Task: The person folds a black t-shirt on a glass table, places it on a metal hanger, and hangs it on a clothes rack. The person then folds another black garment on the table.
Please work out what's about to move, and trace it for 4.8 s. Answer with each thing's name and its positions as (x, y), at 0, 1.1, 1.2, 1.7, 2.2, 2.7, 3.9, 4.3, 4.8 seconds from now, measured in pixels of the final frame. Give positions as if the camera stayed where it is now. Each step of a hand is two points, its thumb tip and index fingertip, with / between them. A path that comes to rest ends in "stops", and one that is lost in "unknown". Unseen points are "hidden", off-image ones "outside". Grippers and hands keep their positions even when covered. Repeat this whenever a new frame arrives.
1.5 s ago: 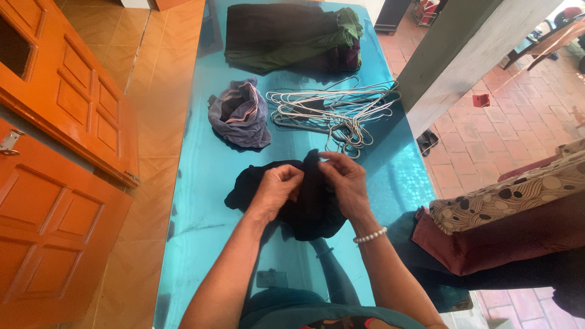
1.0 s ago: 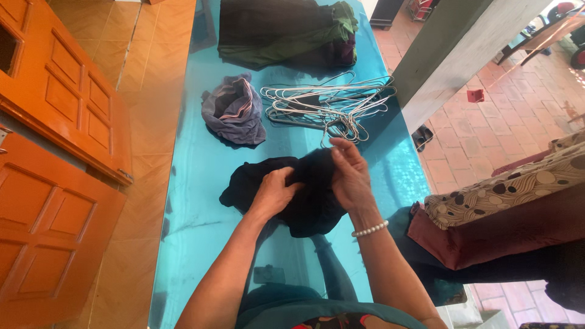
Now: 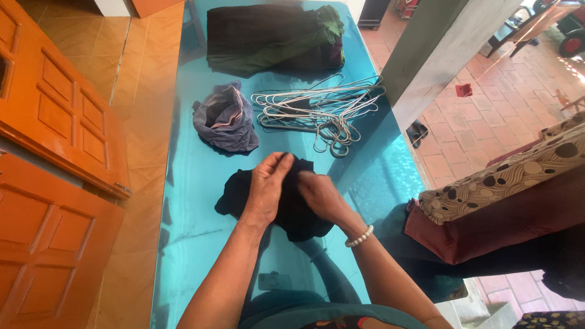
left hand: (289, 158)/(294, 160) (250, 178)/(252, 172) (249, 179)/(249, 174) (291, 152)/(291, 149) (273, 151)/(276, 141) (283, 161)/(291, 155) (255, 152)/(265, 160) (212, 188)/(219, 199) (286, 197)/(276, 169)
right hand: (298, 184)/(300, 182) (332, 165)/(331, 157) (344, 152)/(346, 136) (304, 173)/(300, 153) (309, 165)/(313, 153) (319, 155)/(318, 143) (304, 165)/(301, 156) (323, 163)/(322, 156) (317, 183)/(319, 177)

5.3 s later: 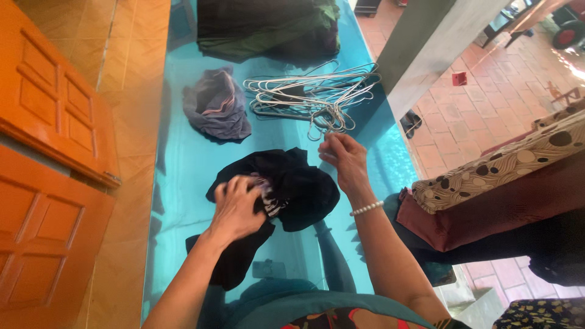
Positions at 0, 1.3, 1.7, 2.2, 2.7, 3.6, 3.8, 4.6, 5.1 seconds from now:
black shirt with white print: (277, 194) (269, 195) (278, 186) (275, 189) (278, 185) (280, 189) (284, 186) (297, 192) (309, 197)
left hand: (261, 210)/(260, 191) (264, 164)/(261, 153) (301, 151)/(288, 134) (270, 135)/(283, 147) (259, 150)/(261, 141) (286, 142)/(287, 129) (285, 148)/(280, 137) (286, 179)/(285, 156) (246, 123)/(249, 121)
right hand: (333, 137)/(327, 134) (317, 153)/(301, 134) (319, 126)/(299, 97) (306, 147)/(300, 137) (310, 136)/(308, 129) (310, 138)/(308, 122) (317, 130)/(316, 115) (343, 139)/(334, 131) (384, 144)/(372, 139)

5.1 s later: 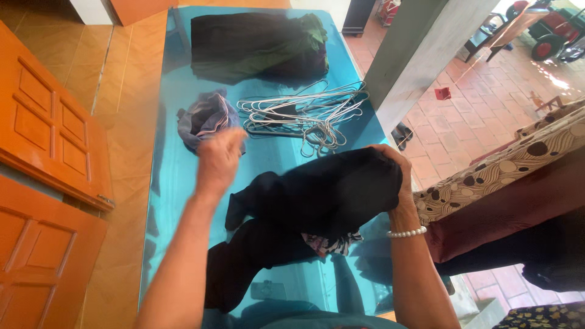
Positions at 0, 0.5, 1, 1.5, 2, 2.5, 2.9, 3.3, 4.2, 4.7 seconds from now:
black shirt with white print: (306, 208) (307, 211) (309, 209) (309, 201) (293, 189) (278, 199) (273, 201) (277, 208) stops
left hand: (244, 139)/(246, 137) (289, 183)/(294, 181) (294, 183)/(298, 173) (283, 153)/(277, 150) (263, 93)/(257, 88) (351, 198)/(329, 135) (315, 166)/(322, 148) (309, 167)/(305, 159) (278, 160)/(278, 143) (301, 178)/(296, 163)
right hand: (376, 155)/(364, 151) (360, 168)/(355, 155) (364, 163)/(359, 149) (382, 156)/(369, 152) (366, 173)/(359, 162) (346, 156)/(333, 139) (346, 167)/(336, 147) (340, 165)/(332, 138) (304, 162)/(314, 158) (314, 160)/(314, 150)

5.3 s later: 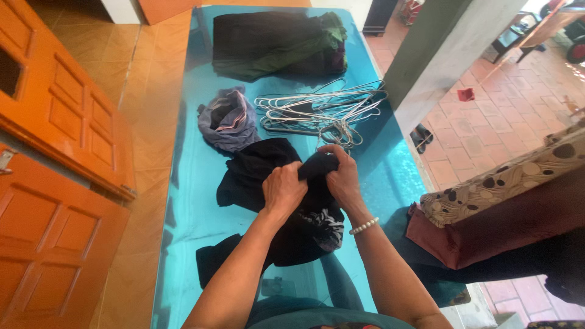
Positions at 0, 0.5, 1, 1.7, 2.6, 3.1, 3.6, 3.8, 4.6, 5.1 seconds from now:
black shirt with white print: (292, 203) (285, 203) (286, 201) (277, 200) (299, 196) (297, 199) (273, 199) (271, 201) (279, 199) (278, 199)
left hand: (302, 174)/(302, 164) (317, 172)/(303, 170) (302, 172)/(302, 170) (320, 185)/(311, 176) (294, 182)/(299, 162) (286, 158)/(294, 136) (314, 188)/(305, 162) (306, 179)/(306, 170) (299, 180)/(301, 171) (301, 186)/(301, 169)
right hand: (326, 166)/(321, 149) (320, 164)/(319, 155) (319, 176)/(317, 164) (329, 171)/(323, 152) (331, 176)/(326, 165) (336, 183)/(336, 172) (321, 172)/(322, 161) (326, 176)/(324, 166) (319, 172)/(320, 163) (320, 170)/(324, 159)

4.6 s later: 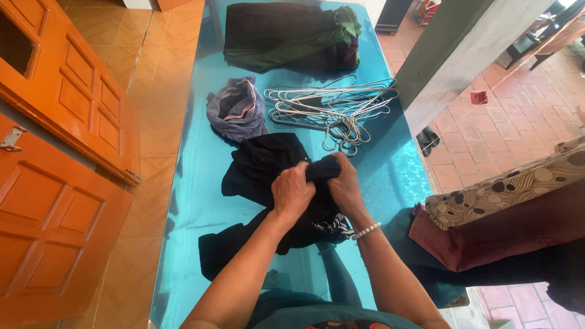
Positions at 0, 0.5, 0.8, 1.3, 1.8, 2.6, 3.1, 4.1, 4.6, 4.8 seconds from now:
black shirt with white print: (283, 197) (282, 197) (277, 198) (278, 197) (278, 196) (278, 197) (290, 201) (295, 199) (287, 193) (284, 192)
left hand: (304, 179)/(307, 170) (306, 185)/(307, 168) (322, 185)/(316, 184) (322, 178)/(316, 177) (306, 188)/(306, 174) (315, 182)/(312, 178) (297, 185)/(298, 172) (311, 178)/(316, 175) (256, 170)/(254, 170) (234, 169)/(233, 170)
right hand: (325, 173)/(327, 163) (326, 170)/(331, 160) (326, 169)/(329, 162) (328, 172)/(332, 167) (326, 181)/(329, 163) (328, 179)/(326, 168) (319, 198)/(315, 171) (326, 171)/(323, 175) (457, 143)/(445, 150) (493, 151)/(480, 160)

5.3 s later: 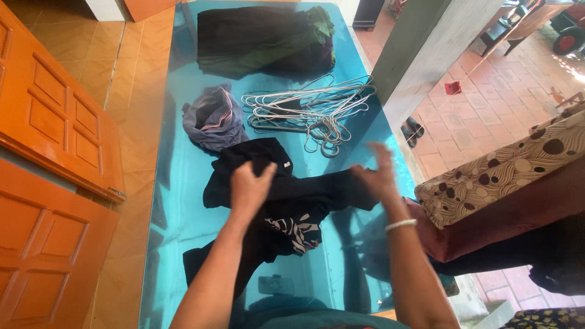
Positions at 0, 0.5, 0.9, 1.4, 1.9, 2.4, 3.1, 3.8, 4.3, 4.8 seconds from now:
black shirt with white print: (279, 199) (295, 197) (289, 198) (288, 197) (289, 200) (294, 199) (297, 203) (299, 204) (295, 204) (292, 205)
left hand: (274, 163)/(255, 164) (281, 192)/(280, 171) (263, 177)/(263, 165) (289, 165)/(288, 163) (277, 168)/(278, 166) (280, 187)/(280, 172) (294, 189)/(294, 180) (283, 198)/(282, 197) (287, 200)/(283, 185) (283, 195)/(288, 189)
right hand: (354, 167)/(366, 144) (324, 175)/(313, 157) (347, 159)/(342, 147) (296, 184)/(300, 153) (308, 182)/(304, 167) (309, 189)/(310, 178) (314, 183)/(315, 174) (307, 180)/(312, 170) (306, 178)/(310, 172) (298, 182)/(299, 173)

